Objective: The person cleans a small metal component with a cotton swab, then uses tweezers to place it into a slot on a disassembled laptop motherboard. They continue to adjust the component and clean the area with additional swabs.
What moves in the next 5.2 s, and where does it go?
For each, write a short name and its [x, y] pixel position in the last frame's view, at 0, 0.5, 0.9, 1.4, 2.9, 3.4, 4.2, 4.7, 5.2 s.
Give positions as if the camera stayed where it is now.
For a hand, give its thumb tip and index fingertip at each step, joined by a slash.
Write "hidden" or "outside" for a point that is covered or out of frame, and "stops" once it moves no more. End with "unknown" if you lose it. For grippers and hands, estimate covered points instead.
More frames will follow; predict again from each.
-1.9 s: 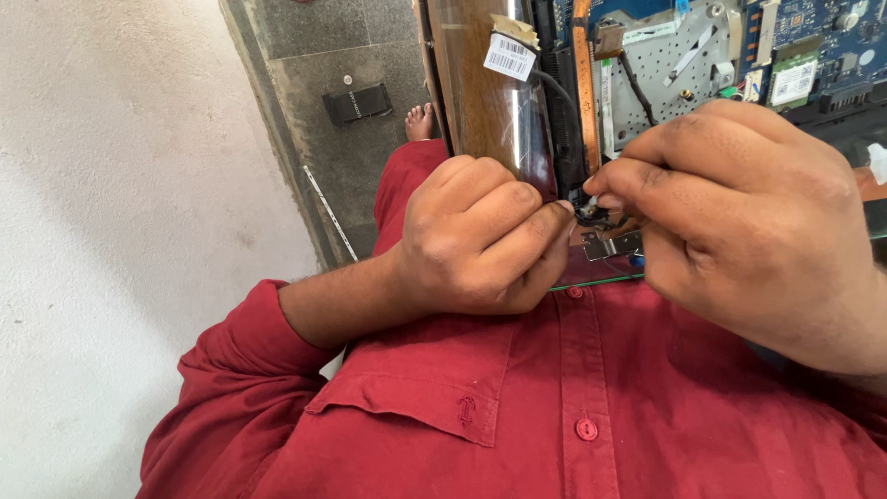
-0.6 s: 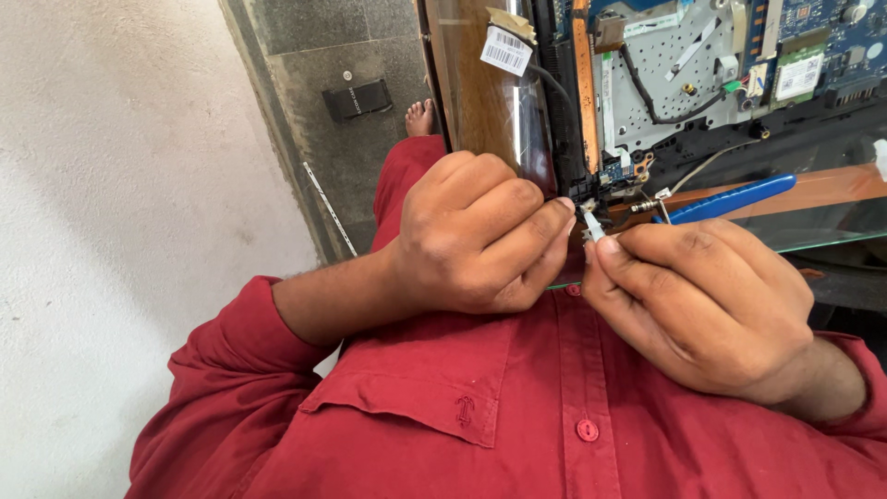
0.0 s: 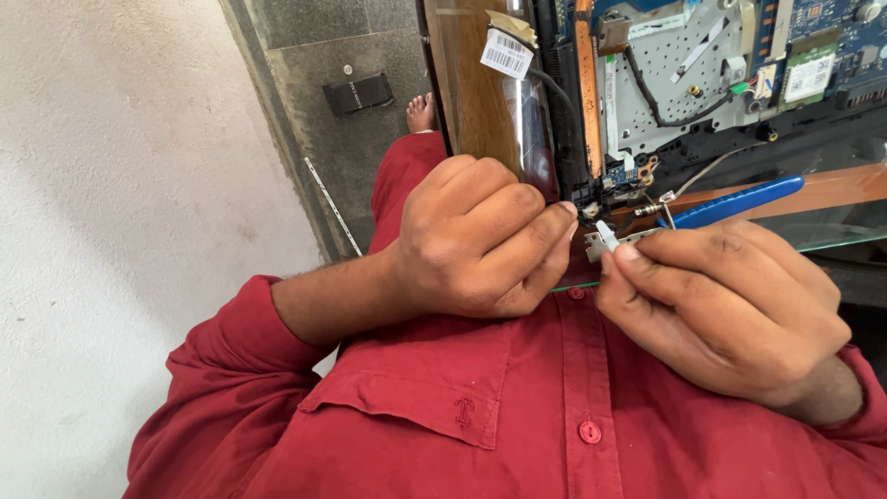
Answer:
small white plastic glue tube: [608, 237] [595, 208] [591, 217] [564, 239] [541, 215] [519, 214] [530, 222] [600, 246] [623, 396]
left hand: [552, 217]/[564, 209] [543, 197]/[555, 187] [543, 204]/[553, 197] [514, 219]/[510, 214] [491, 225]/[486, 218] [484, 220]/[474, 217] [506, 225]/[497, 224] [507, 262]/[509, 262] [649, 465]/[649, 413]
right hand: [615, 261]/[635, 251] [602, 231]/[621, 222] [601, 244]/[618, 232] [566, 260]/[585, 247] [573, 224]/[558, 199] [554, 222]/[536, 203] [564, 233]/[542, 209] [633, 261]/[633, 244] [642, 394]/[645, 386]

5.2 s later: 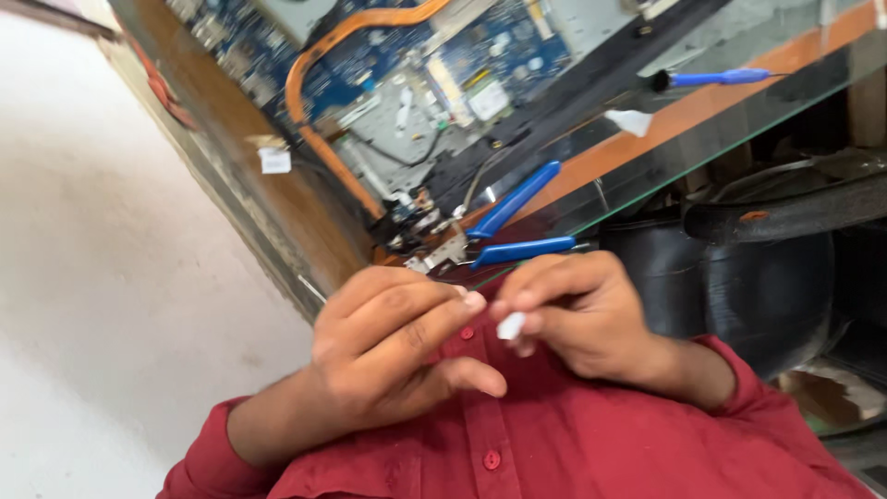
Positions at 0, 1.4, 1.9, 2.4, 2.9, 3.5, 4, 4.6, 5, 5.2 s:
small white plastic glue tube: [511, 326] [506, 343] [516, 342] [516, 299] [600, 103] [623, 24] [558, 124] [561, 98] [552, 110] [547, 126]
small white glue tube cap: hidden hidden [539, 302] [528, 291] hidden hidden hidden hidden [577, 119] hidden
left hand: [492, 360]/[454, 303] [512, 351]/[507, 341] [524, 358]/[510, 340] [492, 328]/[499, 298] [565, 134]/[588, 76] [614, 30]/outside [346, 163]/[340, 150] [365, 209]/[353, 184] [334, 211]/[337, 181] [337, 218]/[335, 195]
right hand: [530, 318]/[526, 308] [772, 77]/[768, 73] [557, 295]/[550, 294] [546, 294]/[530, 270] [628, 118]/[621, 85] [629, 60]/outside [574, 113]/[591, 95] [578, 112]/[594, 88] [567, 118]/[589, 118] [555, 138]/[579, 134]

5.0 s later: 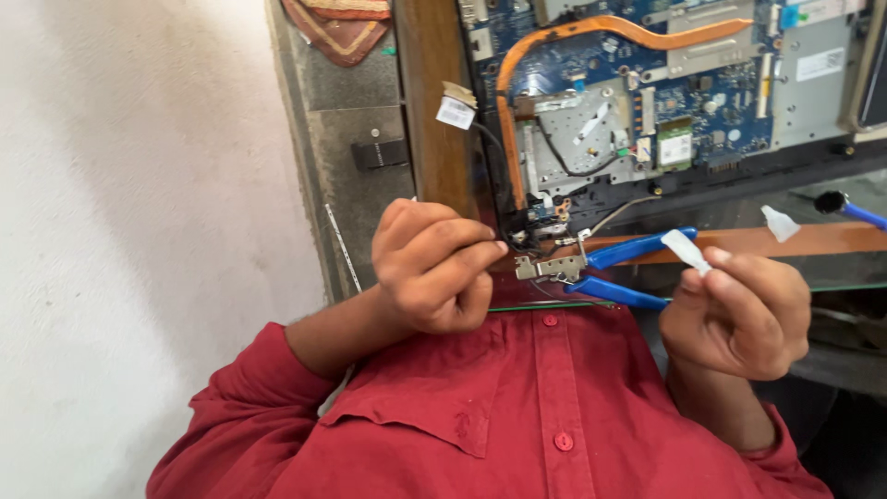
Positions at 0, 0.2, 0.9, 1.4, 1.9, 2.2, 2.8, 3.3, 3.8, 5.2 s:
small white plastic glue tube: [685, 249] [678, 265] [688, 238] [717, 245] [701, 238] [698, 242] [691, 246] [695, 243] [692, 240] hidden
metal laptop hinge bracket: [549, 268] [549, 268] [549, 268] [549, 268] [548, 273] [546, 270] [551, 229] [554, 226] [503, 232] [555, 224]
left hand: [476, 261]/[496, 244] [473, 266]/[488, 253] [473, 273]/[485, 256] [516, 288]/[465, 278] [506, 269]/[488, 264] [509, 271]/[490, 266] [510, 246]/[486, 263] [509, 251]/[493, 249] [516, 257]/[512, 237] [503, 230]/[519, 169]
right hand: [695, 263]/[714, 273] [679, 279]/[703, 287] [691, 258]/[717, 265] [738, 265]/[758, 250] [725, 256]/[737, 243] [719, 260]/[733, 249] [714, 264]/[726, 253] [705, 255]/[727, 242] [685, 267]/[702, 267] [579, 200]/[567, 172]

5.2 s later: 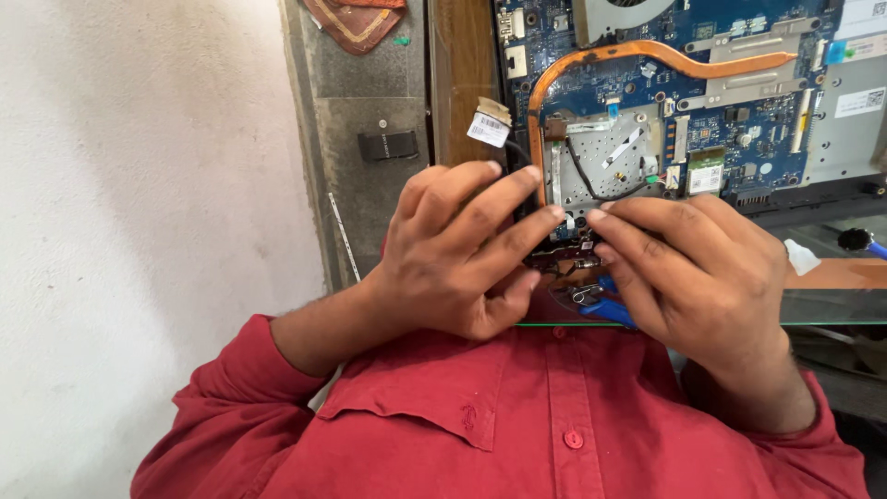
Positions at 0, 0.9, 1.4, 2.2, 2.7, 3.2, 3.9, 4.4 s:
metal laptop hinge bracket: [571, 247] [569, 239] [572, 233] [577, 237] [575, 239] [577, 237] stops
left hand: [530, 264]/[551, 209] [528, 267]/[548, 214] [521, 260]/[555, 208] [525, 247]/[555, 213] [517, 246]/[554, 214] [513, 245]/[554, 215] [530, 262]/[551, 214] [527, 263]/[551, 216]
right hand: [606, 240]/[598, 215] [571, 255]/[584, 223] [581, 250]/[596, 226] [625, 243]/[623, 230] [610, 245]/[607, 232] [617, 239]/[616, 235] [619, 226]/[617, 214] [623, 233]/[622, 215]

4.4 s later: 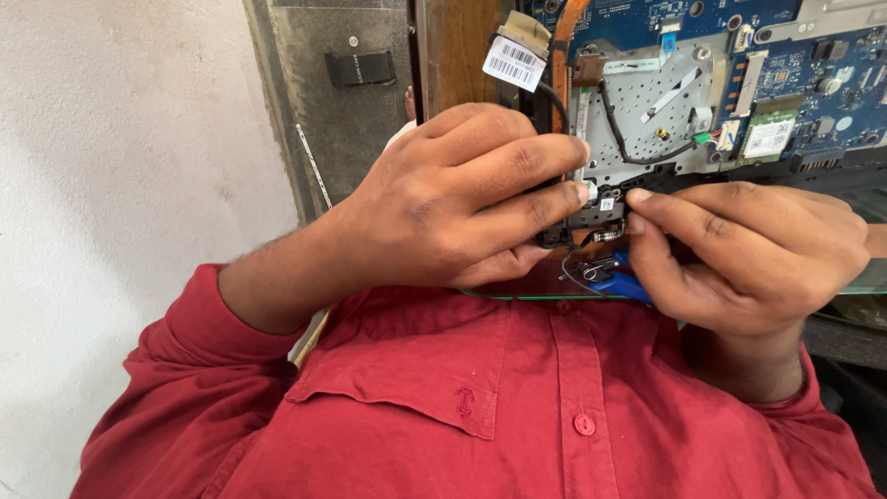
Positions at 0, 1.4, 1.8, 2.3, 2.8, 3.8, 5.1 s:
metal laptop hinge bracket: [597, 211] [585, 220] [589, 220] [591, 219] [589, 220] [575, 228] [584, 225]
left hand: [531, 248]/[566, 197] [531, 237]/[566, 204] [528, 257]/[558, 219] [532, 251]/[538, 225] [533, 250]/[543, 225] [529, 256]/[532, 232] [520, 242]/[523, 217]
right hand: [645, 208]/[648, 189] [627, 236]/[620, 223] [641, 230]/[634, 212] [641, 207]/[639, 197] [638, 202]/[644, 197] [621, 227]/[616, 222] [654, 229]/[656, 209]

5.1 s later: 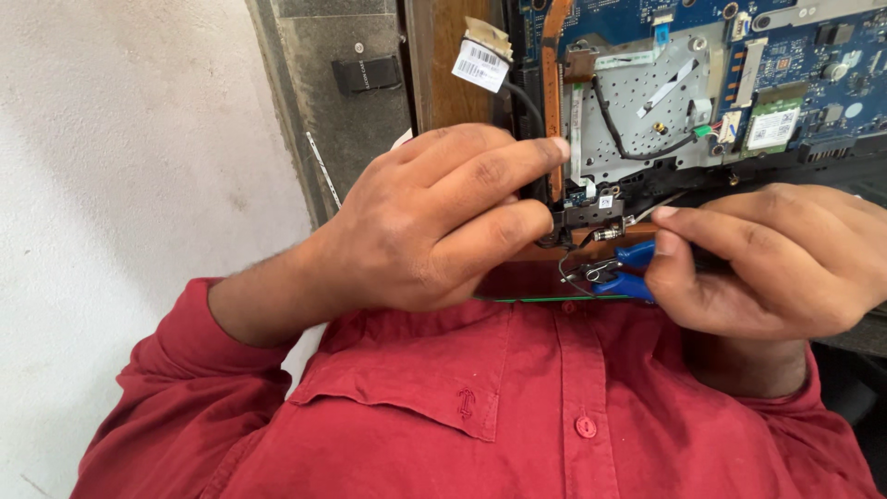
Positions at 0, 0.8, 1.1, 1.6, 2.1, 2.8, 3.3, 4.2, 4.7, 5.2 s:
metal laptop hinge bracket: [590, 213] [595, 216] [596, 218] [608, 220] [616, 266] [587, 279] stops
left hand: [525, 234]/[527, 207] [544, 255]/[545, 220] [561, 264]/[558, 228] [587, 231]/[571, 218] [568, 313]/[594, 273] [552, 274]/[507, 265] [583, 349]/[581, 318] [583, 344]/[609, 340] [614, 327]/[629, 344] [645, 360]/[616, 348]
right hand: [665, 219]/[666, 198] [622, 209]/[643, 204] [626, 219]/[642, 210] [629, 215]/[641, 211] [630, 255]/[648, 236] [676, 163]/[698, 154] [656, 307]/[672, 291] [623, 351]/[702, 311] [618, 374]/[762, 348] [617, 379]/[776, 442]

